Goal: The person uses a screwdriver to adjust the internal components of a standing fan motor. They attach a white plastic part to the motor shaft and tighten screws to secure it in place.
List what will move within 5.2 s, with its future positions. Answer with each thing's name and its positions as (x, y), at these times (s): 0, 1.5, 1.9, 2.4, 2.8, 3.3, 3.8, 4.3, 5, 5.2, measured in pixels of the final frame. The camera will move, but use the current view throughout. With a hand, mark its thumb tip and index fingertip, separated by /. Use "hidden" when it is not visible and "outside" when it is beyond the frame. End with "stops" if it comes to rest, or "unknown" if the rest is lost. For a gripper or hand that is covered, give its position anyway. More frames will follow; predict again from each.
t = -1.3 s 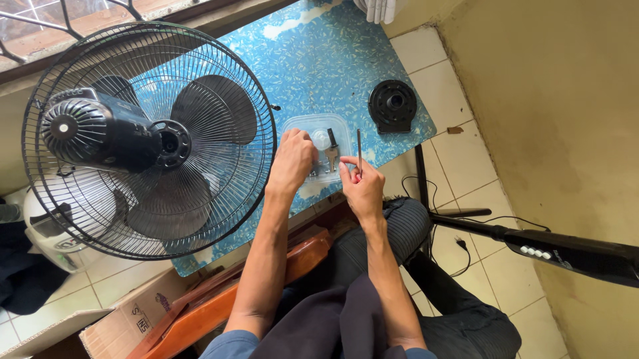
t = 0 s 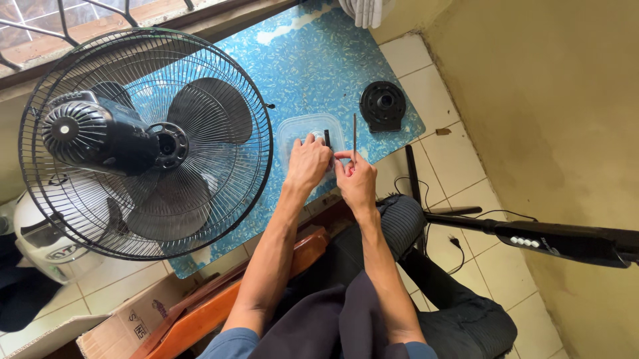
red-handled screwdriver: (354, 150) outside outside outside outside outside outside outside outside outside
left hand: (326, 163)/(325, 166) outside outside outside outside outside outside outside outside outside
right hand: (337, 162)/(337, 155) outside/(621, 355) outside outside outside/(638, 316) outside outside outside outside outside

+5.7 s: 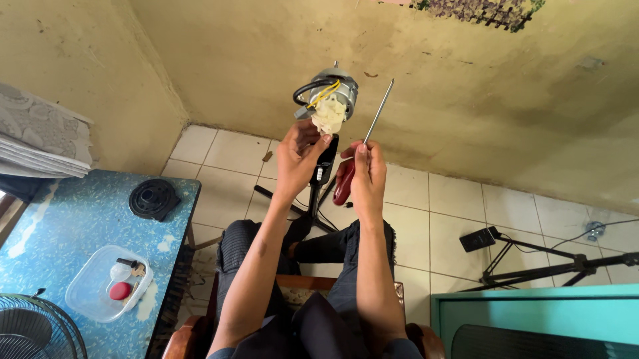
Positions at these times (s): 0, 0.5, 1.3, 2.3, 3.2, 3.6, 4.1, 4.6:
red-handled screwdriver: (365, 142) (330, 159) (271, 180) (235, 142) (238, 97) (274, 54) (291, 49) (283, 65)
silver fan motor with white gearbox: (330, 100) (324, 94) (324, 94) (326, 81) (326, 80) (326, 78) (328, 79) (313, 82)
left hand: (328, 136)/(319, 121) (317, 204)/(315, 181) (254, 210)/(243, 190) (221, 166)/(210, 151) (223, 123)/(232, 115) (262, 80)/(271, 74) (278, 80)/(289, 74) (271, 103)/(279, 95)
right hand: (360, 145)/(351, 146) (327, 166)/(318, 164) (294, 155)/(287, 149) (303, 117)/(319, 105) (294, 107)/(299, 102) (297, 110)/(304, 100) (301, 113)/(308, 100) (304, 115)/(324, 105)

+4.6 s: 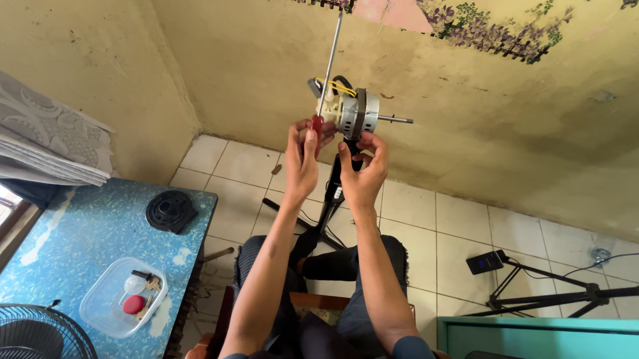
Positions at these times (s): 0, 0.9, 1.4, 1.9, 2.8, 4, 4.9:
red-handled screwdriver: (323, 95) (355, 125) (366, 130) (309, 182) (287, 176) (301, 182) (304, 183)
left hand: (309, 131)/(315, 122) (331, 164)/(336, 154) (341, 163)/(341, 154) (297, 198)/(289, 186) (273, 196)/(264, 186) (285, 203)/(277, 192) (286, 202)/(285, 197)
right hand: (341, 144)/(361, 134) (358, 150)/(356, 144) (362, 153)/(362, 144) (353, 149)/(355, 140) (347, 149)/(339, 132) (364, 147)/(362, 140) (352, 159)/(358, 155)

